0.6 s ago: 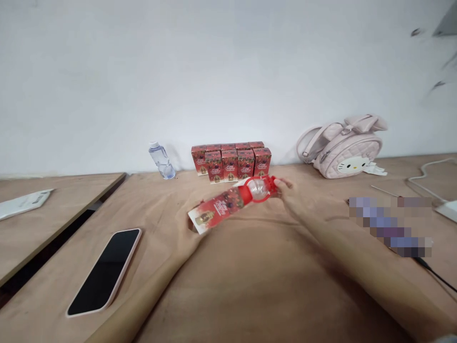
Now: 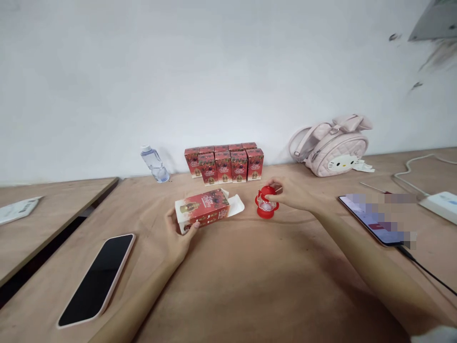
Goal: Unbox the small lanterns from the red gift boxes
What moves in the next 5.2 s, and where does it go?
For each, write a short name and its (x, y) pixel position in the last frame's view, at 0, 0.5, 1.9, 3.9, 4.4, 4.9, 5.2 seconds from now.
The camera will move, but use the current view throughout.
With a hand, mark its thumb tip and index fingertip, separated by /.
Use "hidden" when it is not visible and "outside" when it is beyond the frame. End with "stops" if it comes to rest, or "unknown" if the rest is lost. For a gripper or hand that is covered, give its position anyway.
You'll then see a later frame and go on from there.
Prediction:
red gift box: (203, 209) (188, 206) (191, 213) (143, 193) (140, 196) stops
small red lantern: (267, 202) (268, 204) (268, 204) (264, 207) (263, 209) (259, 213) (259, 213)
red gift box: (208, 169) (208, 169) (208, 169) (208, 169) (208, 169) (207, 167) (212, 188)
left hand: (197, 220)/(180, 208) (202, 212)/(182, 194) (213, 218)/(217, 196) (157, 198)/(143, 195) (178, 181)/(167, 170) (214, 175)/(200, 166) (213, 199)/(208, 174)
right hand: (267, 198)/(264, 192) (258, 186)/(253, 173) (220, 234)/(228, 222) (270, 204)/(267, 199) (264, 209)/(260, 201) (250, 196)/(243, 190) (248, 196)/(238, 178)

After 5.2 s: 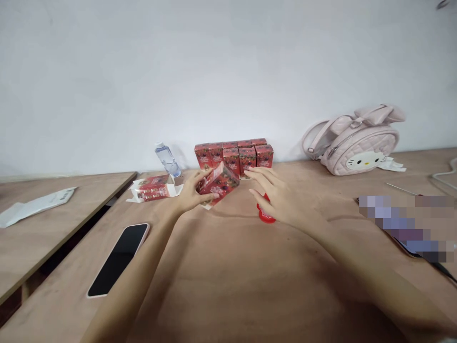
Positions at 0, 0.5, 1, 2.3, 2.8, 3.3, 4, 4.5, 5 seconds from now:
red gift box: (217, 184) (231, 209) (209, 233) (230, 213) (211, 202) (220, 196) (216, 198) (216, 199) (214, 186)
left hand: (219, 195)/(215, 171) (237, 225)/(234, 184) unknown
right hand: (252, 193)/(243, 175) (241, 199)/(237, 191) (238, 237)/(228, 197) (257, 205)/(242, 189) (233, 219)/(228, 192) (255, 206)/(234, 202) (252, 200)/(247, 205) (248, 199)/(251, 208) (254, 183)/(259, 189)

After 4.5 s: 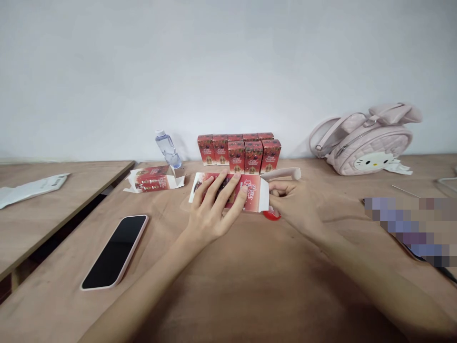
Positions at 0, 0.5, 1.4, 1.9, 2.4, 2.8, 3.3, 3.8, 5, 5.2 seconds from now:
red gift box: (228, 191) (227, 178) (194, 179) (199, 185) (193, 182) (172, 168) (187, 169) (184, 173) (144, 182) (145, 191)
left hand: (237, 205)/(249, 192) (230, 193)/(241, 174) (184, 168)/(191, 167) (192, 169)/(197, 170) (188, 170)/(188, 170) (172, 160)/(147, 161) (182, 159)/(183, 159) (178, 157)/(187, 161) (151, 183)/(129, 172) (163, 183)/(161, 174)
right hand: (259, 194)/(261, 203) (267, 177)/(270, 184) (253, 183)/(255, 187) (207, 211)/(205, 184) (201, 206)/(206, 195) (205, 194)/(213, 195) (212, 193)/(214, 173) (218, 195)/(208, 168) (259, 186)/(257, 184) (257, 199)/(252, 188)

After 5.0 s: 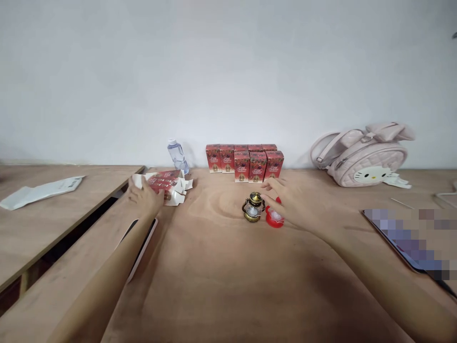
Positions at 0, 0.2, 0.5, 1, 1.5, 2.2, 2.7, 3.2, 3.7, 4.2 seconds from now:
red gift box: (156, 187) (156, 195) (155, 196) (159, 200) stops
small bronze lantern: (253, 207) (253, 207) (252, 211) (239, 236) (244, 231) (238, 232) (236, 234) (241, 245) (219, 223) (218, 221)
thin wire lantern handle: hidden hidden hidden hidden (266, 222) (261, 222) (261, 226) (265, 250) (252, 252) (235, 246)
left hand: (163, 188)/(144, 177) (174, 188)/(172, 179) (177, 187)/(164, 176) (246, 254)/(241, 232) (244, 243)/(237, 231) (229, 229)/(225, 231) (229, 231)/(224, 231) (233, 233)/(230, 238) (207, 220)/(214, 226) (208, 218)/(206, 224)
right hand: (264, 194)/(263, 192) (262, 206)/(257, 196) (253, 209)/(251, 205) (249, 238)/(251, 221) (268, 226)/(269, 233) (268, 223)/(270, 232) (265, 221)/(270, 233) (262, 228)/(266, 239) (263, 252)/(262, 256) (246, 249)/(241, 242)

